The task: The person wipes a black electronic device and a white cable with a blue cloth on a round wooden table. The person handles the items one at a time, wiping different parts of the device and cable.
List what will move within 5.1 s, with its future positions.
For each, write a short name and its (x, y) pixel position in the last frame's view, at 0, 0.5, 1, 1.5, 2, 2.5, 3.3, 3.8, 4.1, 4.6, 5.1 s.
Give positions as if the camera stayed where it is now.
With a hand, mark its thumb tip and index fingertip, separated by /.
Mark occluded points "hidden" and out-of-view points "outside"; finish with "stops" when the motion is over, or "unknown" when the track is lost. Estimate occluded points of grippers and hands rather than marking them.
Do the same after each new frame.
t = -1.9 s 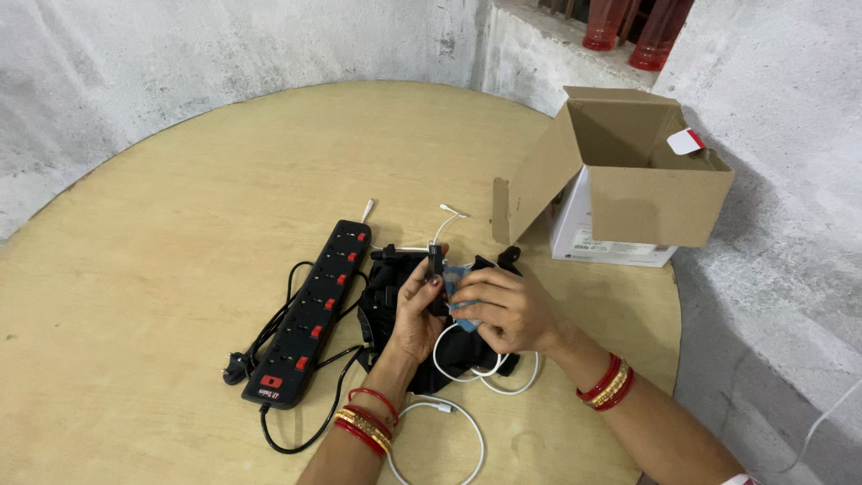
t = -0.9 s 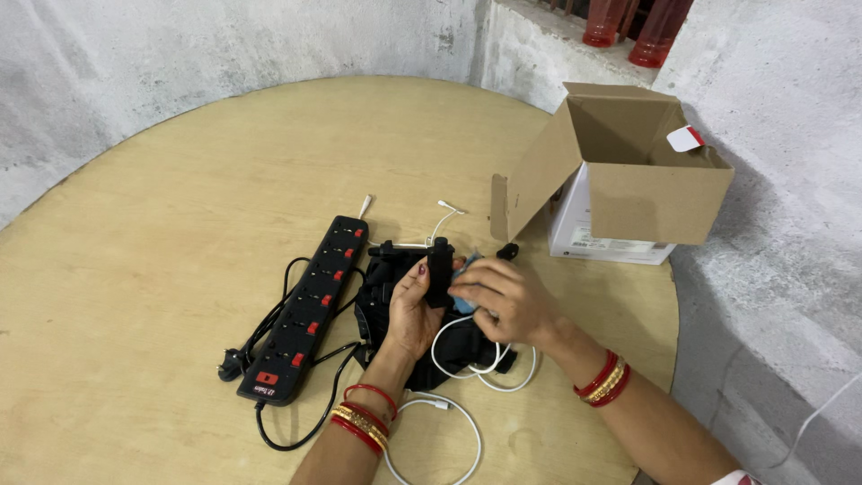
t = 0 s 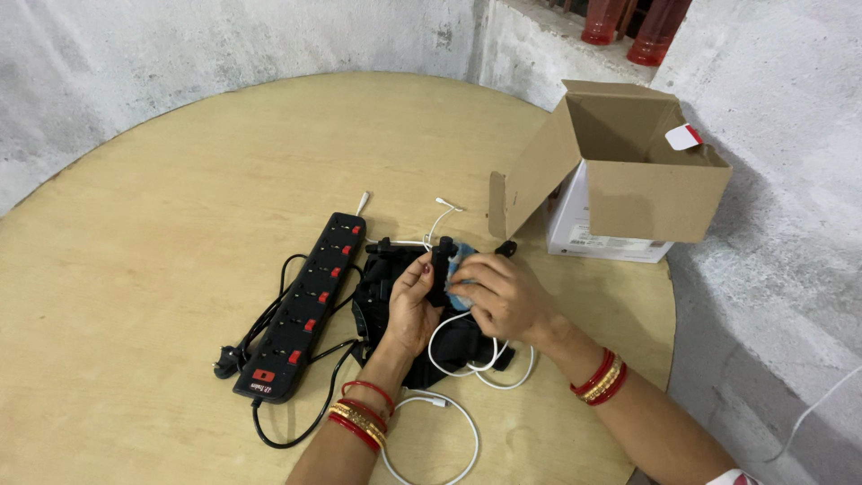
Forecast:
black phone clamp device: (440, 271) (434, 275) (442, 264) (432, 272) (447, 264) (434, 271) (438, 275) (446, 278) (465, 326) (468, 346) (455, 285)
blue patterned cloth: (459, 276) (467, 268) (456, 279) (460, 287) (459, 263) (460, 267) (464, 270) (480, 256) (476, 254) (453, 309) (477, 284)
left hand: (427, 265)/(440, 252) (434, 268)/(440, 259) (436, 270)/(440, 249) (438, 271)/(433, 253) (446, 274)/(462, 262) (419, 264)/(444, 250) (418, 260)/(438, 256) (428, 258)/(449, 264) (437, 266)/(452, 263) (428, 264)/(459, 273) (433, 272)/(455, 259)
right hand: (478, 298)/(456, 289) (483, 285)/(468, 281) (473, 301)/(448, 285) (474, 306)/(457, 298) (478, 284)/(462, 266) (477, 281)/(465, 263) (471, 296)/(458, 297) (486, 277)/(475, 271) (482, 269)/(476, 252) (460, 362)/(443, 335) (464, 304)/(459, 281)

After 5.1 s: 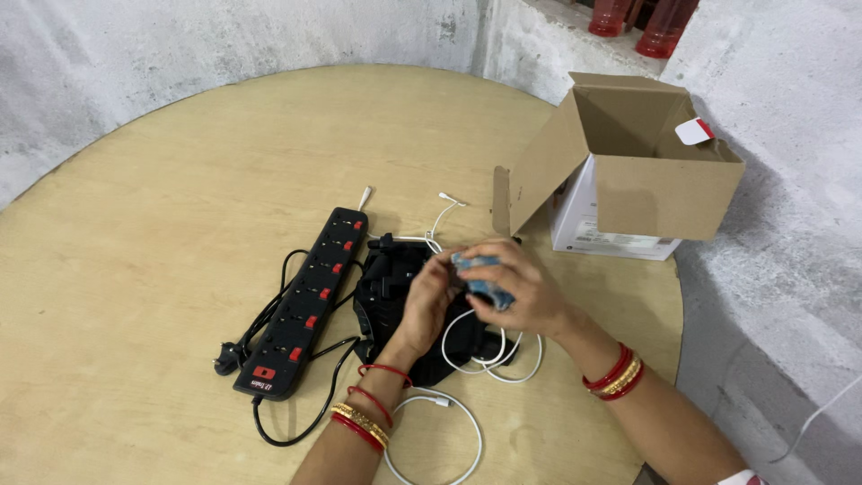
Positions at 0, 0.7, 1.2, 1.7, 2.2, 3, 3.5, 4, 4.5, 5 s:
black phone clamp device: (459, 279) (457, 271) (451, 278) (468, 276) (454, 279) (442, 263) (445, 261) (441, 269) (434, 281) (440, 267)
blue patterned cloth: (482, 279) (486, 269) (478, 268) (500, 265) (480, 275) (492, 264) (468, 277) (467, 281) (453, 267) (465, 267)
left hand: (437, 266)/(459, 253) (454, 283)/(454, 259) (474, 290)/(468, 262) (487, 303)/(469, 267) (464, 288)/(459, 257) (452, 273)/(434, 249) (433, 262)/(456, 251) (426, 255)/(450, 251) (428, 262)/(444, 258) (428, 258)/(451, 261)
right hand: (469, 299)/(465, 276) (476, 288)/(489, 284) (475, 305)/(468, 287) (490, 258)/(488, 244) (469, 287)/(465, 258) (475, 284)/(470, 278) (474, 299)/(476, 280) (479, 297)/(460, 285) (469, 289)/(435, 276) (470, 281)/(450, 267)

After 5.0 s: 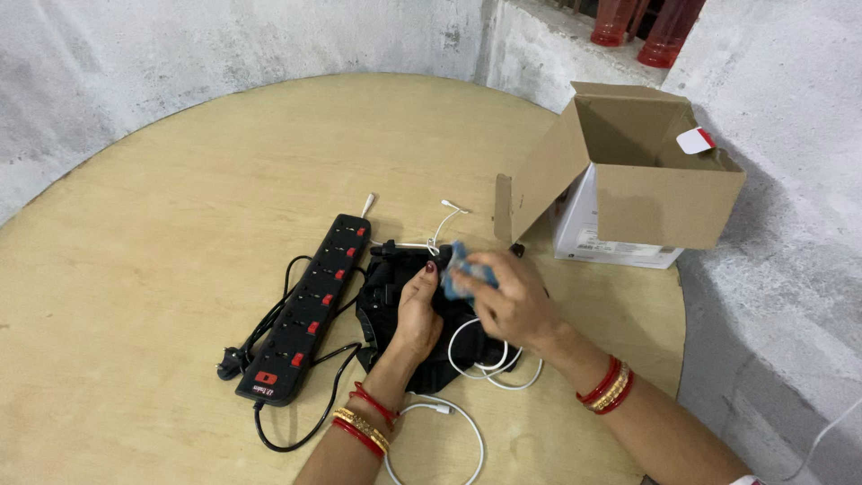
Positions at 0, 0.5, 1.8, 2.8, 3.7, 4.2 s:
black phone clamp device: (442, 273) (443, 274) (447, 276) (590, 158) hidden hidden
blue patterned cloth: (466, 273) (474, 269) (488, 255) (521, 291) (503, 274) (501, 267)
white charging cable: (451, 341) (451, 341) (451, 341) (451, 341) (482, 282) (472, 287)
left hand: (429, 265)/(452, 268) (428, 266)/(449, 267) (439, 269)/(447, 257) (567, 193)/(580, 144) (475, 243)/(485, 228) (443, 270)/(448, 266)
right hand: (470, 288)/(450, 274) (485, 282)/(457, 270) (497, 266)/(471, 245) (585, 197)/(623, 158) (497, 260)/(496, 233) (512, 244)/(501, 215)

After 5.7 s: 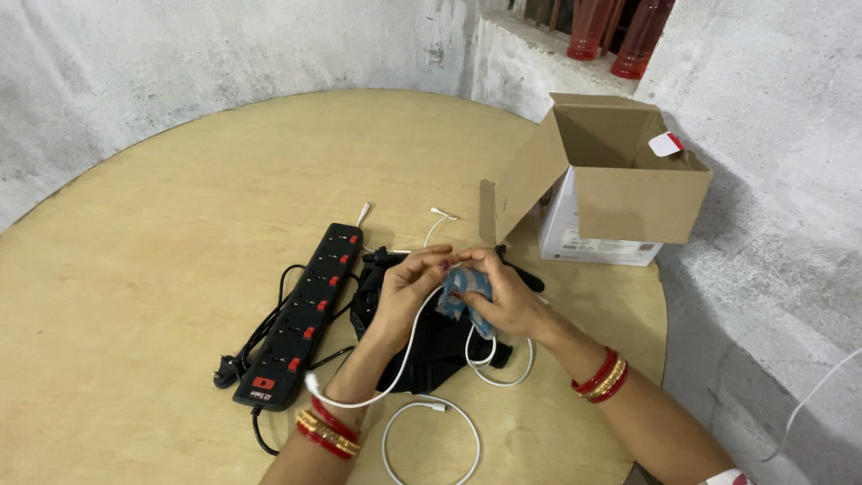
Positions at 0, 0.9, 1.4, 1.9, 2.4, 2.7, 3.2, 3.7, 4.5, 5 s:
blue patterned cloth: (465, 296) (483, 308) (498, 264) (534, 248) (471, 311) (481, 305) (481, 301) (486, 291) (484, 287) (461, 308)
white charging cable: (420, 313) (389, 246) (448, 282) (423, 246) (427, 265) (420, 275) (441, 278) (435, 273) (400, 228) (428, 249)
left hand: (445, 268)/(451, 257) (339, 221)/(371, 227) (460, 290)/(469, 288) (410, 247)/(418, 252) (387, 234)/(396, 235) (395, 242)/(387, 220) (435, 270)/(426, 270) (434, 288)/(419, 228) (400, 244)/(407, 239) (418, 255)/(427, 245)
right hand: (461, 297)/(462, 255) (486, 315)/(463, 290) (504, 250)/(503, 243) (574, 240)/(565, 209) (463, 305)/(450, 269) (472, 289)/(464, 258) (480, 286)/(480, 246) (492, 276)/(496, 244) (495, 272)/(493, 243) (460, 311)/(455, 279)

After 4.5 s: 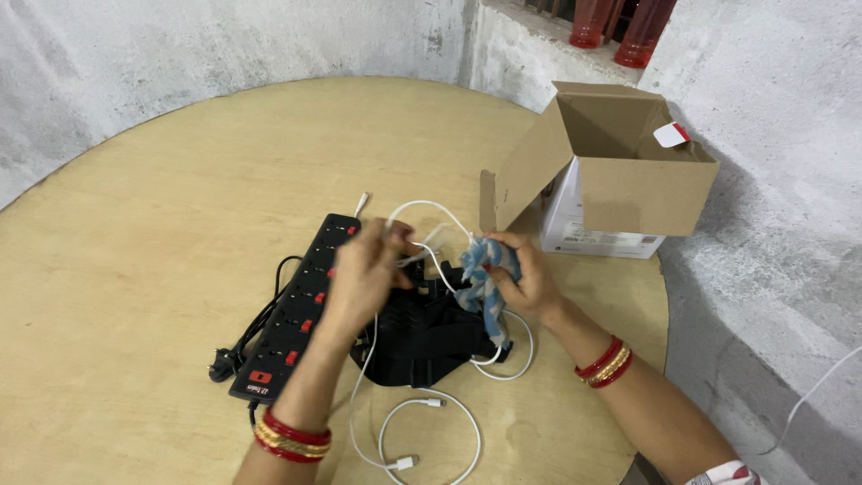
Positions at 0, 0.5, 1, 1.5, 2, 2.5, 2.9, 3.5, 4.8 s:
blue patterned cloth: (486, 280) (462, 302) (466, 296) (463, 295) (485, 280) (505, 259) (472, 306) (478, 324) (484, 262)
white charging cable: (400, 220) (428, 241) (436, 251) (400, 243) (348, 243) (443, 266) (443, 272) (379, 262) (429, 290)
left hand: (401, 236)/(408, 231) (418, 248)/(427, 237) (445, 252)/(456, 250) (371, 230)/(387, 245) (293, 225)/(322, 234) (426, 254)/(442, 248) (438, 247)/(451, 220) (361, 228)/(392, 233) (432, 273)/(432, 251)
right hand: (496, 266)/(495, 236) (461, 304)/(457, 272) (459, 300)/(455, 270) (462, 298)/(434, 268) (489, 265)/(485, 238) (524, 250)/(546, 205) (458, 293)/(447, 248) (480, 313)/(459, 310) (490, 256)/(482, 232)

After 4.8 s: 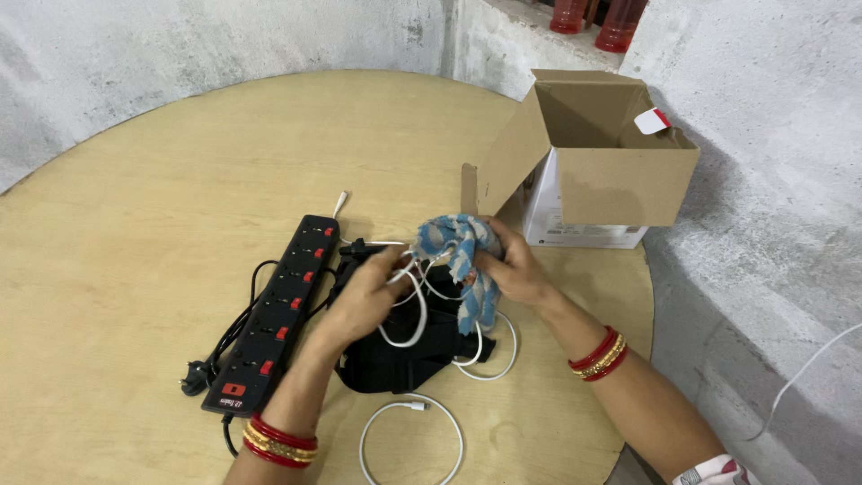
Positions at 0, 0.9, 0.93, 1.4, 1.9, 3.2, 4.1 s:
blue patterned cloth: (463, 260) (449, 287) (448, 288) (473, 243) (398, 284) (433, 288) (427, 291)
white charging cable: (408, 291) (378, 294) (378, 294) (376, 277) (371, 291) (389, 276) (392, 292)
left hand: (410, 274)/(410, 250) (389, 255)/(409, 249) (386, 253)/(406, 248) (371, 247)/(385, 253) (378, 259)/(405, 254) (394, 247)/(399, 244) (390, 249)/(399, 251)
right hand: (469, 254)/(461, 229) (451, 280)/(435, 257) (450, 283)/(433, 257) (496, 244)/(475, 206) (408, 330)/(391, 305) (461, 294)/(443, 284) (440, 302)/(425, 290)

